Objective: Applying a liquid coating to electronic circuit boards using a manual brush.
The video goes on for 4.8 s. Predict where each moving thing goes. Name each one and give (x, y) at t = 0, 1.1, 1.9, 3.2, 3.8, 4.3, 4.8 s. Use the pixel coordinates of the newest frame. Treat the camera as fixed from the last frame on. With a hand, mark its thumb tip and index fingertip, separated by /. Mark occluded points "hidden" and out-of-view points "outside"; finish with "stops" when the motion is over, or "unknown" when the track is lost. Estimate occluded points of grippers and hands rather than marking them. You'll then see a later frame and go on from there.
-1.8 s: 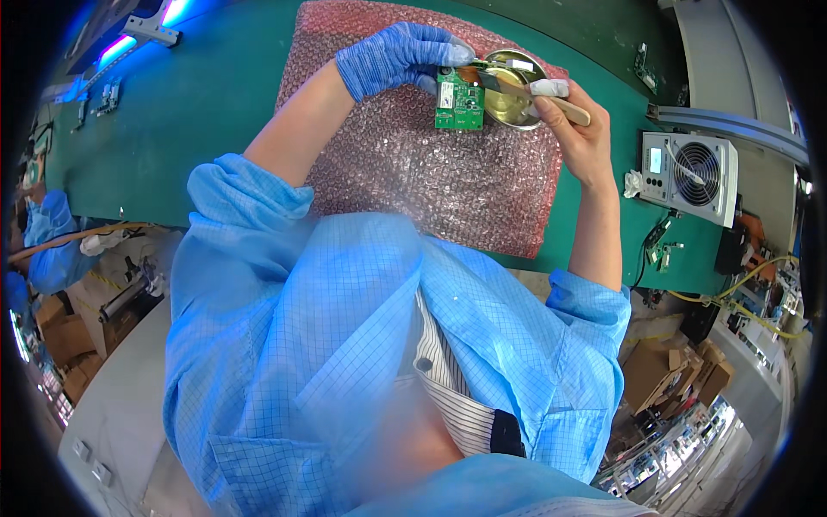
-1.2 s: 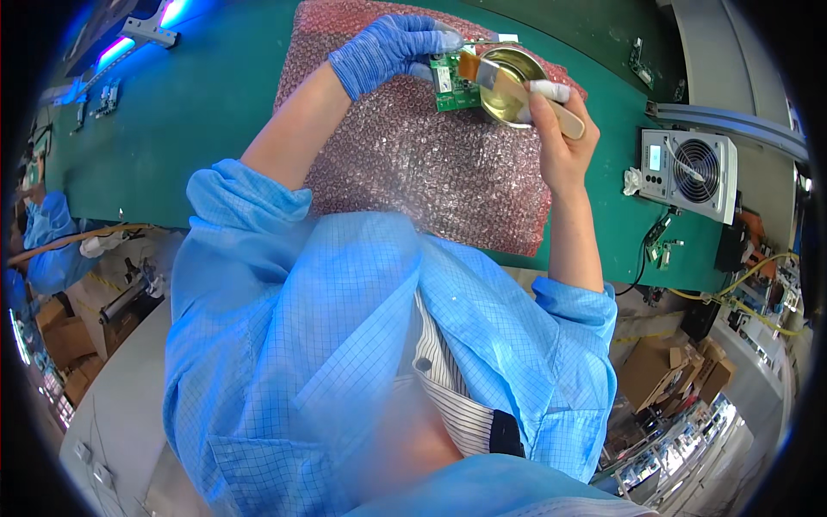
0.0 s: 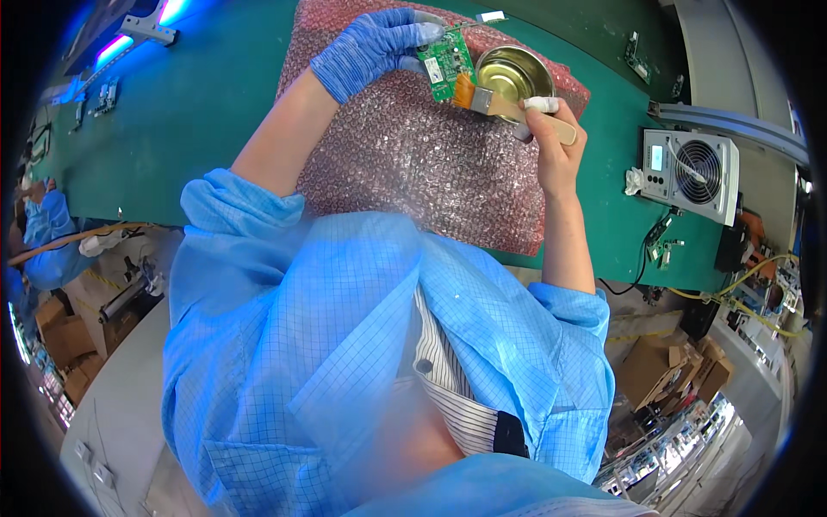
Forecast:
wooden-handled flat brush: (514, 111) (602, 62) (629, 38) (541, 114) (590, 128) (538, 81) (516, 92)
green circuit board with metal bracket: (447, 65) outside outside stops
green circuit board with metal bracket: (636, 61) (636, 61) (614, 23) (409, 40) (429, 46) (451, 77) (447, 71)
left hand: (430, 30)/(440, 24) outside outside (390, 20)/(379, 8) (395, 19)/(405, 14) (450, 34)/(454, 37) (436, 32)/(443, 29)
right hand: (535, 110)/(526, 104) (598, 66)/(599, 65) (616, 40)/(626, 35) (561, 114)/(554, 113) (611, 130)/(604, 127) (566, 95)/(559, 81) (536, 96)/(529, 87)

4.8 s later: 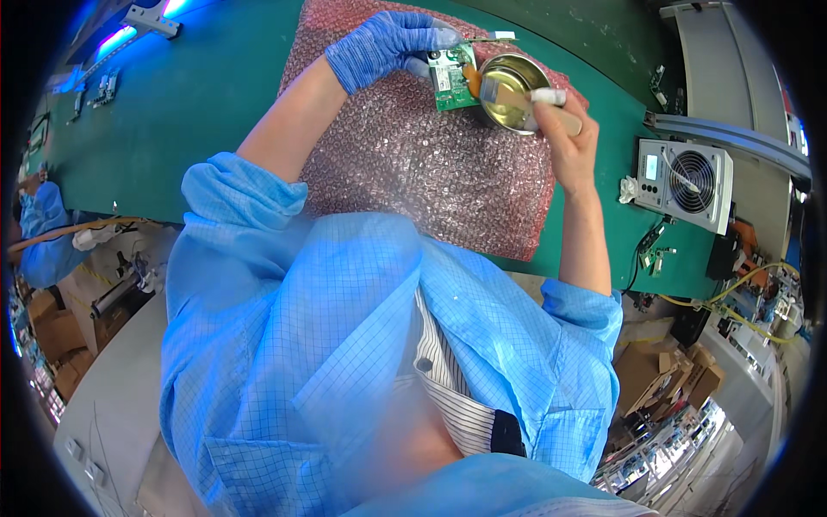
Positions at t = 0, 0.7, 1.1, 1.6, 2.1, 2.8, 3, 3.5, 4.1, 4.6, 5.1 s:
wooden-handled flat brush: (519, 101) (501, 121) (521, 107) (538, 89) (504, 94) (626, 78) (652, 84) (650, 62) outside (555, 123) (547, 122)
green circuit board with metal bracket: (454, 78) (452, 81) (456, 82) (457, 43) (452, 32) outside outside outside outside hidden hidden
green circuit board with metal bracket: (659, 89) (659, 89) (659, 89) (659, 89) (659, 89) (659, 89) (659, 89) (646, 51) outside (413, 57) (411, 53)
left hand: (443, 38)/(449, 34) (449, 46)/(453, 39) (452, 46)/(455, 39) (437, 11)/(443, 6) (428, 6)/outside outside outside (241, 48)/(231, 44) (479, 3)/(483, 4) (402, 29)/(385, 17) (375, 31)/(383, 20)
right hand: (539, 105)/(532, 96) (511, 126)/(509, 118) (542, 109)/(532, 101) (564, 96)/(555, 89) (523, 92)/(516, 89) (620, 78)/(623, 78) (638, 82)/(647, 86) (637, 67)/(644, 61) (486, 29)/(497, 7) (574, 125)/(569, 123) (564, 123)/(559, 121)

